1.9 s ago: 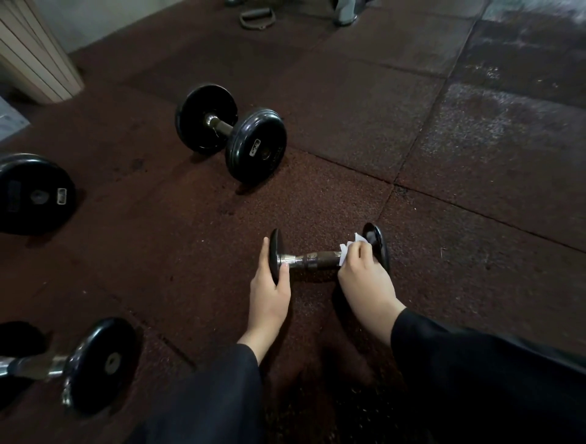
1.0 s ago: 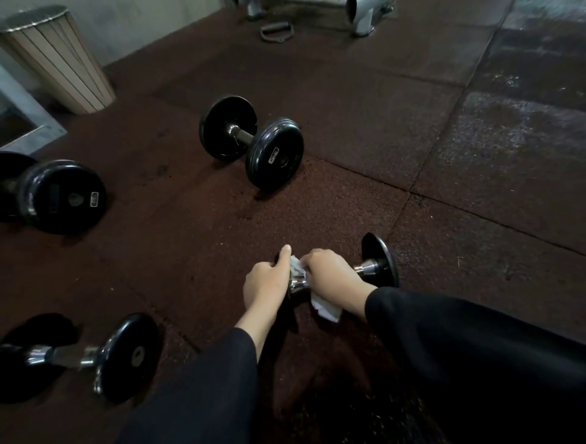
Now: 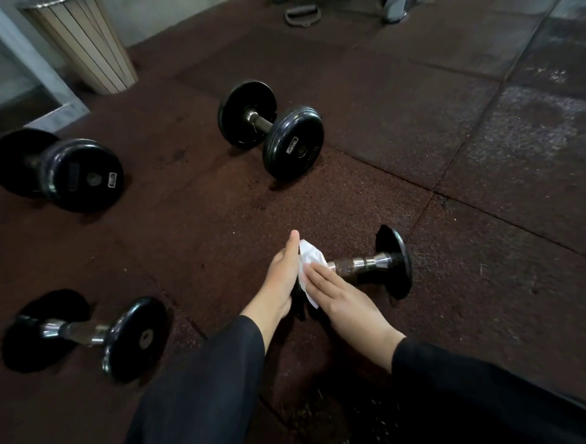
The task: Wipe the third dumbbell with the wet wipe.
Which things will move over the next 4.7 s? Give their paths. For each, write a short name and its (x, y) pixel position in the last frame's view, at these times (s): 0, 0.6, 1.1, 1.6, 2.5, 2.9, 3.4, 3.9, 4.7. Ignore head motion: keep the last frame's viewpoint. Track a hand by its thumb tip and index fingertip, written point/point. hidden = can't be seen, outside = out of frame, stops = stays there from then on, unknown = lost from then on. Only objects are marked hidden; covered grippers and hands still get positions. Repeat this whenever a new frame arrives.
white wet wipe: (311, 265) (316, 259) (322, 262) (369, 250) (372, 238) (373, 234) (365, 269) (308, 249) (311, 266)
left hand: (299, 230)/(307, 247) (302, 227)/(299, 243) (299, 231)/(294, 243) (299, 228)/(296, 244) (298, 229)/(294, 245) (299, 229)/(295, 246) (298, 230)/(296, 246) (299, 230)/(311, 246) (298, 230)/(313, 251)
right hand: (325, 300)/(311, 291) (334, 269)/(310, 245) (329, 269)/(305, 246) (370, 280)/(369, 277) (371, 257)/(373, 263) (365, 259)/(362, 251) (364, 268)/(357, 254) (315, 277)/(305, 272) (329, 290)/(313, 276)

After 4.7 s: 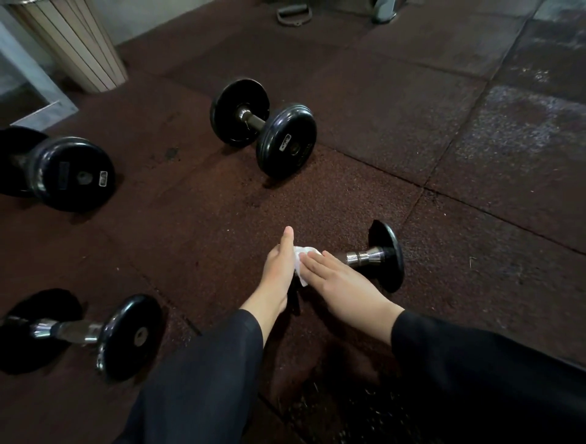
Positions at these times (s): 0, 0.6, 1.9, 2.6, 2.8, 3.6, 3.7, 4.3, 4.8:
white wet wipe: (305, 261) (303, 265) (367, 238) (349, 241) (325, 251) (299, 248) (295, 248) (308, 250) (303, 250)
small black dumbbell with chrome handle: (337, 262) (338, 261) (337, 263) (334, 264) (329, 273) (321, 253) stops
left hand: (292, 225)/(307, 246) (291, 226)/(303, 245) (288, 241)/(275, 243) (293, 272)/(293, 276) (293, 271)/(288, 283) (282, 229)/(282, 236) (282, 229)/(278, 237) (277, 233)/(271, 236) (278, 233)/(272, 236)
right hand: (323, 284)/(307, 271) (325, 300)/(308, 292) (361, 263)/(370, 251) (347, 259)/(347, 237) (338, 254)/(331, 250) (296, 261)/(275, 248) (302, 268)/(273, 253) (323, 282)/(316, 272) (309, 272)/(305, 266)

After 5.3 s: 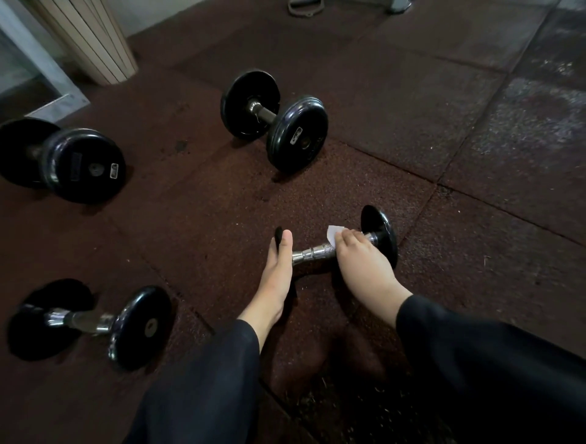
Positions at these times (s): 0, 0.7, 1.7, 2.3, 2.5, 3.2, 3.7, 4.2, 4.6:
white wet wipe: (335, 235) (356, 236) (352, 234) (335, 258) (297, 246) (303, 240) (303, 244) (307, 249) (331, 241)
left hand: (287, 230)/(280, 230) (288, 229)/(281, 230) (288, 229)/(281, 231) (292, 224)/(282, 227) (295, 226)/(284, 228) (293, 223)/(296, 229) (289, 232)/(294, 230) (288, 230)/(286, 229) (287, 232)/(281, 231)
right hand: (346, 241)/(340, 223) (365, 257)/(366, 249) (356, 248)/(358, 234) (316, 237)/(315, 235) (308, 254)/(295, 249) (310, 268)/(293, 251) (312, 283)/(299, 277) (317, 267)/(310, 261) (341, 239)/(329, 226)

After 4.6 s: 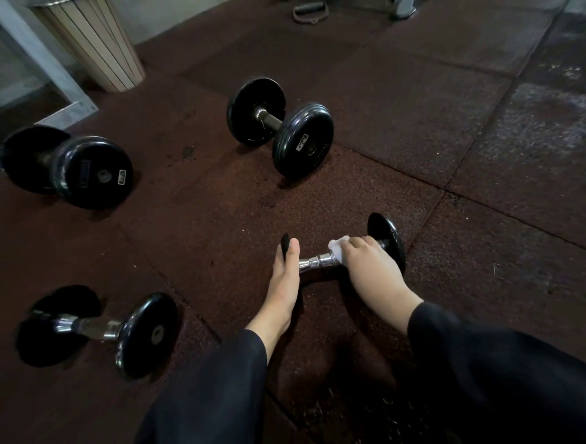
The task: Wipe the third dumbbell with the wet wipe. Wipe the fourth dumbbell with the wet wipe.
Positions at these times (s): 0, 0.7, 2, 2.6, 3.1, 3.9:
white wet wipe: (338, 248) (348, 245) (497, 117) hidden hidden outside
small black dumbbell with chrome handle: (338, 257) (339, 256) (334, 238) stops
left hand: (294, 239)/(287, 238) (294, 238)/(286, 239) (354, 88)/(332, 113) unknown
right hand: (348, 246)/(335, 233) (366, 283)/(364, 273) (528, 60)/(499, 81) unknown

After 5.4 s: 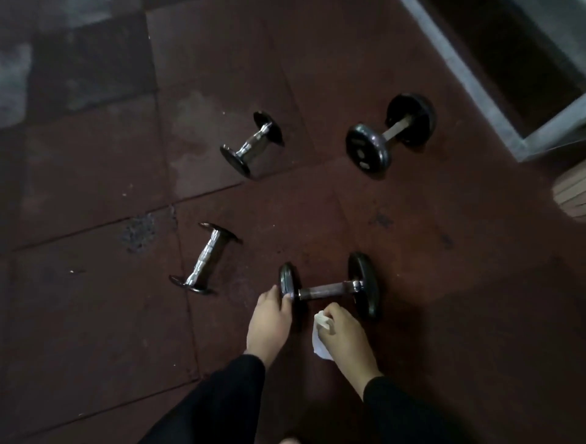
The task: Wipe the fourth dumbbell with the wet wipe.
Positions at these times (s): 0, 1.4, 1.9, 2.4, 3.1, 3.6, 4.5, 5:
white wet wipe: (320, 336) (302, 284) (313, 295) (303, 288) (320, 287) (323, 288) (327, 284) (361, 294)
left hand: (286, 292)/(277, 282) (285, 267)/(284, 266) (283, 267)/(294, 278) (285, 268)/(284, 268) stops
right hand: (322, 322)/(321, 327) (306, 283)/(301, 280) (312, 312)/(299, 291) (311, 287)/(303, 282) (331, 300)/(326, 287) (336, 304)/(327, 287) (338, 293)/(335, 293) (340, 280)/(341, 271)

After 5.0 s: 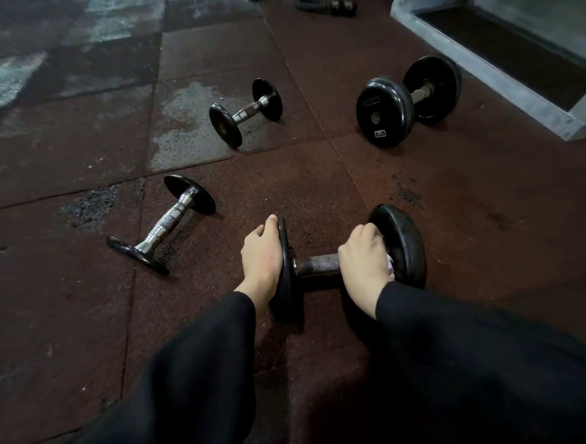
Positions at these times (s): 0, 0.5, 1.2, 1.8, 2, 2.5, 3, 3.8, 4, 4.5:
white wet wipe: (390, 266) (356, 270) (308, 275) (310, 260) (310, 261) (309, 258) (310, 258) (331, 253) (350, 250) (390, 268)
left hand: (271, 212)/(274, 226) (271, 212)/(273, 225) (271, 214)/(285, 233) (272, 213)/(286, 232) (273, 214)/(286, 229) (271, 213)/(284, 230) (272, 212)/(278, 227) stops
right hand: (357, 241)/(357, 237) (362, 240)/(359, 234) (307, 260)/(305, 270) (315, 286)/(298, 265) (313, 285)/(297, 265) (320, 265)/(305, 261) (316, 255)/(308, 254) (343, 285)/(329, 263) (359, 276)/(349, 268) (356, 239)/(354, 235)

